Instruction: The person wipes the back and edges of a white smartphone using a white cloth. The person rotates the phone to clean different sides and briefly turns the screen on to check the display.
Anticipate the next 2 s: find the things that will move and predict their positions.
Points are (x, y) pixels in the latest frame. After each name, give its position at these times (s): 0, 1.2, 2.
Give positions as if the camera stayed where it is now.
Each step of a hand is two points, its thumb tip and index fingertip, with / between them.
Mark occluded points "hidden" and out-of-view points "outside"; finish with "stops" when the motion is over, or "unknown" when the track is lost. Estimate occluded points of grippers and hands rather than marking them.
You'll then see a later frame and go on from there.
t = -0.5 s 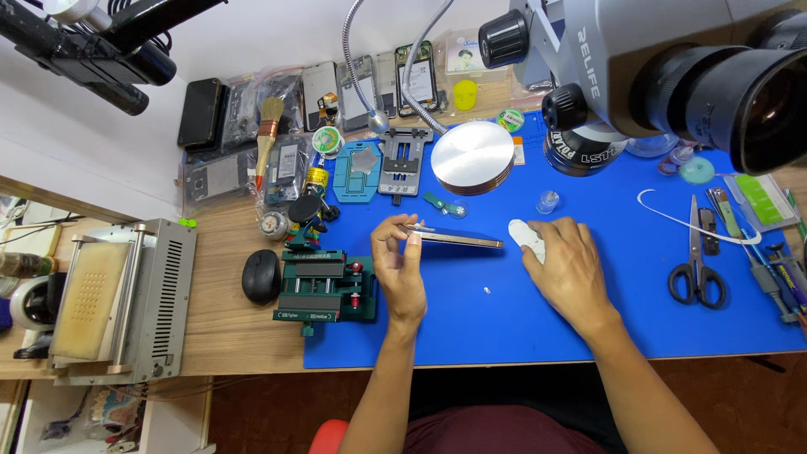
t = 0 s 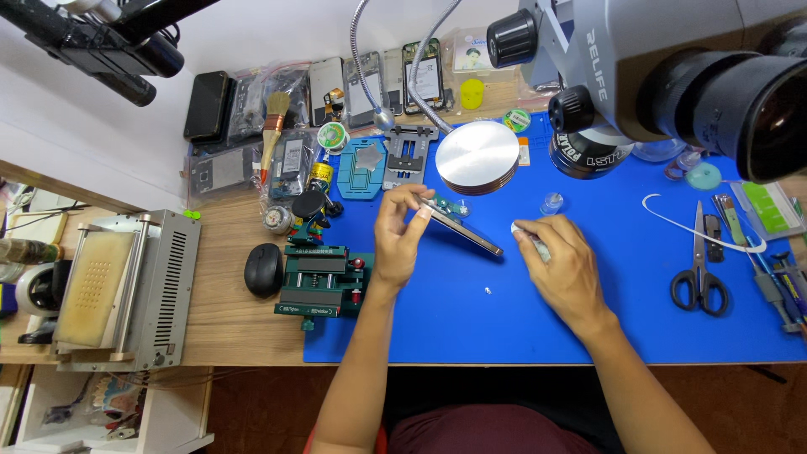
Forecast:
white smartphone: (462, 228) (479, 226) (478, 222)
white cloth: (535, 245) hidden (537, 263)
left hand: (427, 213)/(414, 218) (484, 185)/(496, 152) (484, 176)/(489, 150)
right hand: (518, 240)/(517, 230) (478, 233)/(484, 178) (488, 219)/(481, 192)

